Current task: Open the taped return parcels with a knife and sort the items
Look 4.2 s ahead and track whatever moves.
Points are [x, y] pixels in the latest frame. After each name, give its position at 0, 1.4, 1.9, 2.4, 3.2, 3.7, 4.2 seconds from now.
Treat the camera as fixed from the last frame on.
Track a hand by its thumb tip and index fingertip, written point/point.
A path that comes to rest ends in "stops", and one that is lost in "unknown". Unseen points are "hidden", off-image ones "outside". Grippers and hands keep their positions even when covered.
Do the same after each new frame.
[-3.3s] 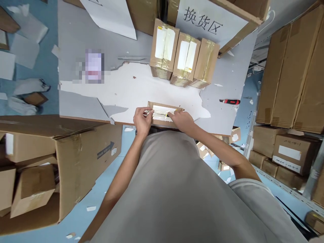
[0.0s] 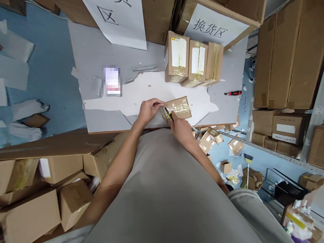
small taped cardboard parcel: [177, 110] [177, 111] [176, 111] [177, 112] [170, 110] stops
yellow and black utility knife: [169, 115] [168, 116] [168, 119] [182, 118] [186, 113] [184, 114] hidden
left hand: [164, 104]/[164, 105] [162, 106]/[163, 106] [161, 106]/[162, 107] [163, 109]/[160, 103] [181, 116]/[182, 109] stops
right hand: [171, 121]/[172, 112] [176, 123]/[172, 115] [175, 125]/[171, 124] [183, 120]/[181, 114] [187, 117]/[185, 109] [186, 118]/[185, 108] [186, 116]/[185, 106]

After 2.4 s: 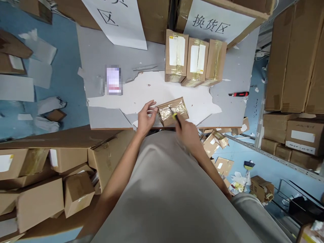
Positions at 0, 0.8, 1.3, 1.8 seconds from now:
small taped cardboard parcel: [173, 112] [165, 110] stops
yellow and black utility knife: [176, 118] [182, 114] [180, 114] hidden
left hand: [158, 108]/[156, 102] [176, 116]/[179, 109] stops
right hand: [177, 121]/[176, 114] [183, 117]/[182, 109] [181, 119]/[182, 108] [181, 116]/[182, 106]

